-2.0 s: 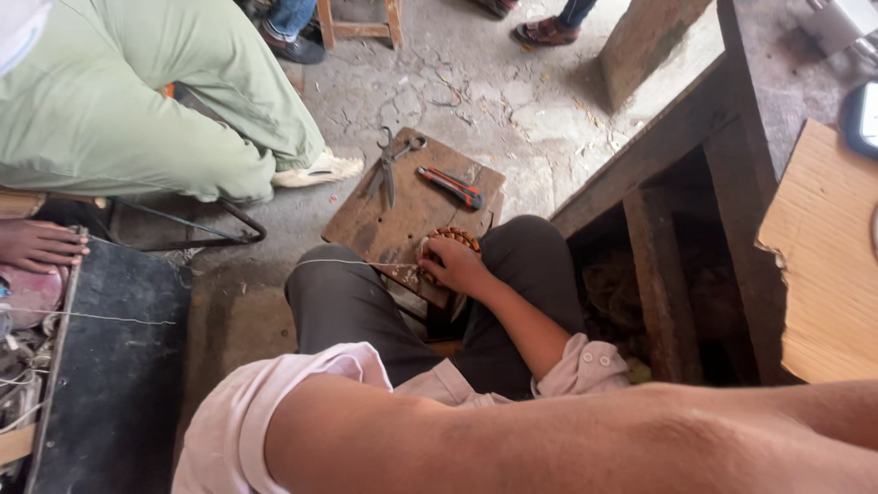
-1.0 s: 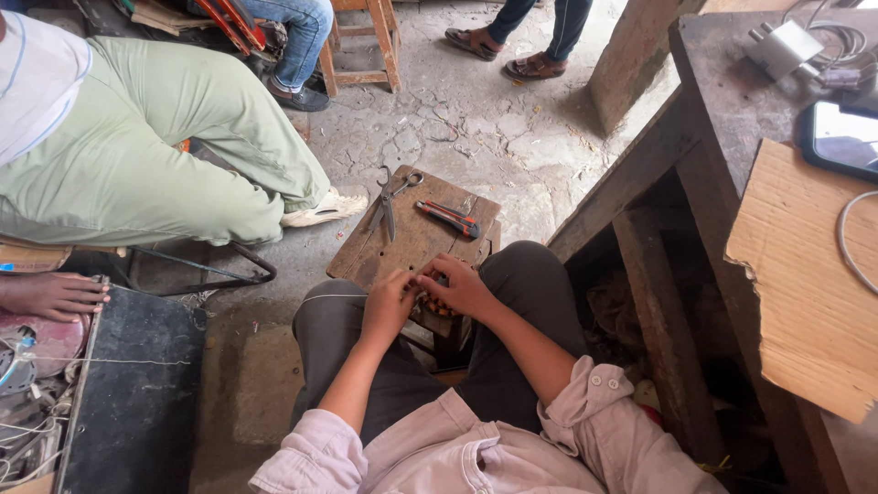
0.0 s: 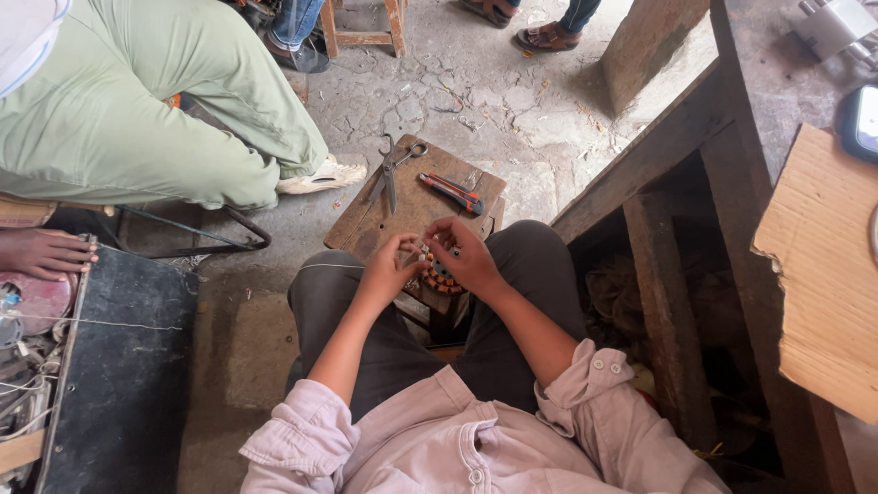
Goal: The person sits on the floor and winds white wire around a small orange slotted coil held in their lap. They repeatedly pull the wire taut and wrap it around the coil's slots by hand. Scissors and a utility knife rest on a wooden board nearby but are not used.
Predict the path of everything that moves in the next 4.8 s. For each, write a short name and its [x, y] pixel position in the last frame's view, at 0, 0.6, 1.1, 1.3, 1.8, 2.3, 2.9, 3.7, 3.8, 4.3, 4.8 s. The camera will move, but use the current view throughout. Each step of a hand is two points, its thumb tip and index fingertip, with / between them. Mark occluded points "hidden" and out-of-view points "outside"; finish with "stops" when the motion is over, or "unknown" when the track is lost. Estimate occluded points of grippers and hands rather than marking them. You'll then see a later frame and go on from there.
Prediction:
white wire: [350, 266] [399, 256] [420, 255] [421, 256] [394, 240] [398, 214] [423, 212] [464, 196] [471, 203] [466, 206] [550, 234]
left hand: [425, 263]/[415, 244] [387, 231]/[394, 225] [417, 259]/[413, 239] [425, 267]/[424, 263] [361, 226]/[360, 212] [357, 217]/[363, 208] [342, 219]/[345, 207] [329, 208]/[330, 199] [335, 212]/[336, 201] [332, 211]/[327, 198] [425, 275]/[429, 251]
right hand: [429, 248]/[430, 235] [420, 274]/[425, 268] [443, 241]/[433, 244] [437, 250]/[428, 251] [422, 260]/[417, 267] [465, 209]/[454, 215] [545, 209]/[526, 222] [750, 236]/[594, 193] [724, 269]/[603, 200] [800, 266]/[596, 221] [769, 314]/[681, 247]

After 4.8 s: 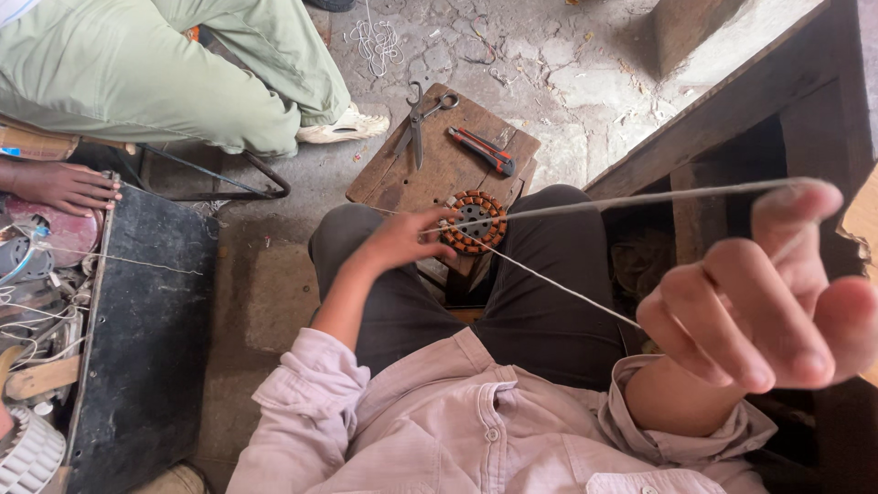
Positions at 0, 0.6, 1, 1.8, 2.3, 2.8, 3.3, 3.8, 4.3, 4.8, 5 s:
white wire: [590, 206] [412, 212] [330, 214] [368, 249] [355, 253] stops
left hand: [447, 244]/[452, 219] [365, 178]/[379, 185] [132, 182]/[120, 175] [188, 397]/[179, 386] [447, 230]/[447, 209] [436, 212]/[436, 209] [449, 231]/[445, 222] [442, 227]/[442, 212] [444, 220]/[440, 216] [442, 226]/[445, 195] [441, 211]/[438, 192]
right hand: [870, 312]/[767, 225] [531, 224]/[523, 210] [503, 251]/[494, 215] [454, 225]/[459, 220] [463, 209]/[465, 203] [455, 228]/[457, 221] [453, 211]/[456, 206] [451, 225]/[457, 219] [454, 222]/[458, 215] [447, 222]/[451, 213] [453, 212]/[454, 203]

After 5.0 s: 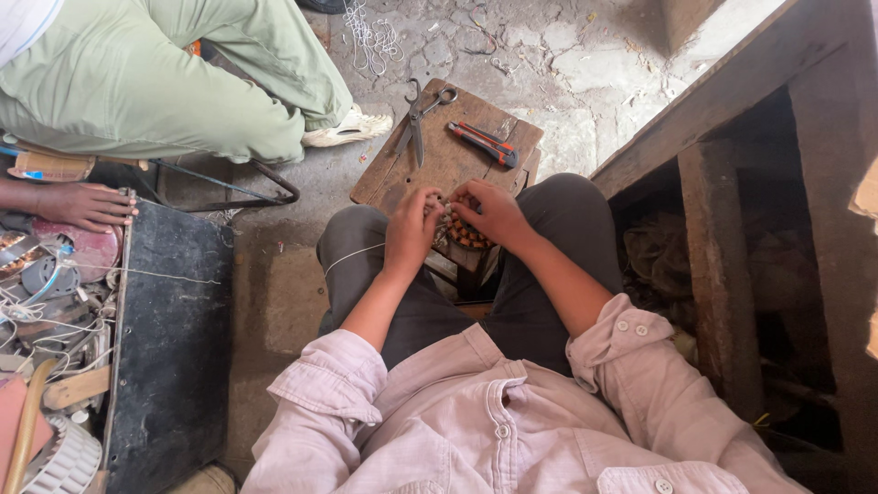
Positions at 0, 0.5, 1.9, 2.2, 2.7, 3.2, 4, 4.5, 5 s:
white wire: [357, 252] [357, 249] [387, 202] [382, 206] [347, 226] [416, 192] [321, 282] [402, 238] [354, 247]
left hand: [440, 209]/[436, 190] [454, 218]/[446, 193] [338, 165]/[350, 164] [296, 165]/[303, 162] [251, 213]/[238, 228] [401, 188]/[407, 187] [163, 408]/[147, 423] [381, 250]/[375, 236] [432, 202]/[425, 201]
right hand: [453, 209]/[453, 200] [459, 194]/[456, 185] [445, 219]/[448, 214] [496, 157]/[492, 157] [529, 147]/[502, 150] [492, 172]/[492, 202] [462, 211]/[472, 181] [447, 210]/[451, 206] [457, 217]/[459, 207]

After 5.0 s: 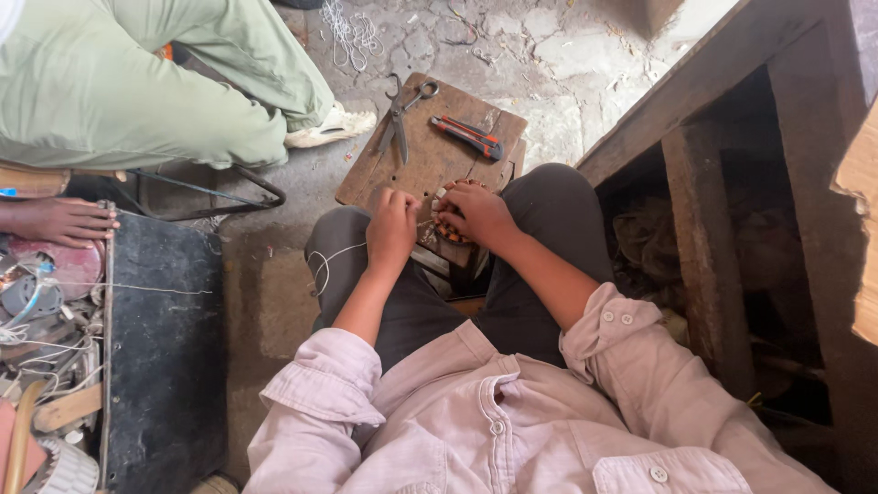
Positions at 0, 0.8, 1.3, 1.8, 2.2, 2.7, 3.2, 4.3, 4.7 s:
white wire: [340, 252] [344, 256] [413, 209] [424, 193] [344, 219] [335, 218] [351, 258] stops
left hand: [416, 202]/[409, 201] [419, 201]/[419, 193] [402, 183]/[401, 189] [419, 194]/[424, 193] [199, 189]/[212, 185] [7, 344]/[18, 344] [164, 441]/[152, 446] [416, 213]/[415, 209] [432, 225]/[430, 218]
right hand: [443, 216]/[444, 205] [437, 211]/[438, 205] [435, 223]/[437, 211] [452, 184]/[450, 172] [439, 212]/[444, 214] [728, 94]/[685, 115] [455, 209]/[454, 192] [442, 220]/[446, 214] [436, 211]/[437, 206]

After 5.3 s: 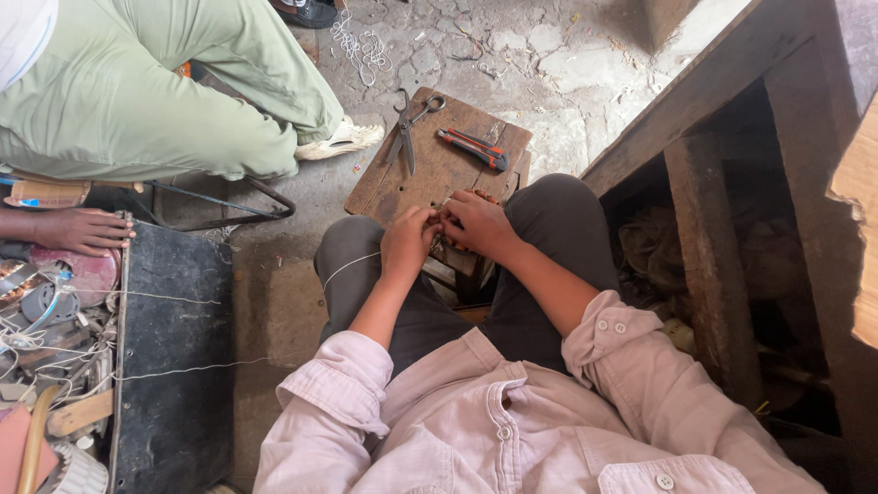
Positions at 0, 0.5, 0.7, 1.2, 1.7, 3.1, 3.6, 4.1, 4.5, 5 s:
white wire: [351, 262] [351, 265] [352, 262] [352, 263] [416, 215] [360, 231] [355, 230] [342, 196] [354, 230] [356, 226]
left hand: [438, 226]/[435, 216] [432, 216]/[429, 214] [441, 227]/[434, 217] [440, 207]/[431, 200] [411, 189]/[416, 194] [253, 196]/[257, 195] [431, 213]/[422, 182] [181, 218]/[186, 223] [435, 227]/[434, 209] [182, 236]/[156, 256]
right hand: [444, 225]/[448, 217] [445, 226]/[447, 220] [444, 219]/[445, 211] [449, 206]/[447, 198] [440, 234]/[440, 221] [563, 133]/[534, 109] [461, 203]/[435, 206] [517, 151]/[504, 165] [473, 189]/[448, 199] [454, 211]/[457, 205]

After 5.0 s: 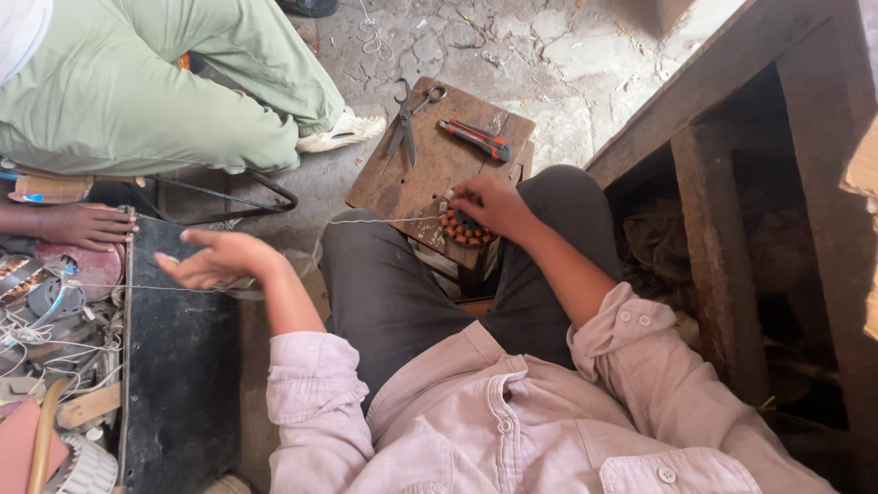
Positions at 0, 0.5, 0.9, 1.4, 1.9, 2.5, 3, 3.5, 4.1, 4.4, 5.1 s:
white wire: [357, 221] [361, 220] [358, 219] [358, 218] [356, 215] [356, 213] [359, 211] [425, 227] [436, 201] [431, 204] [437, 200]
left hand: [183, 235]/[159, 255] [240, 199]/[224, 197] [267, 183]/[235, 173] [274, 173]/[287, 200] [444, 218]/[437, 207] [434, 210]/[431, 201] [440, 211]/[434, 207] [438, 218]/[433, 209] [438, 204]/[436, 194] [431, 189]/[432, 193] [434, 202]/[432, 199]
right hand: [455, 204]/[458, 197] [441, 212]/[446, 208] [446, 214]/[448, 207] [446, 218]/[447, 206] [449, 188]/[450, 185] [444, 219]/[448, 213] [452, 206]/[454, 195] [441, 207]/[441, 200] [448, 191]/[448, 185] stops

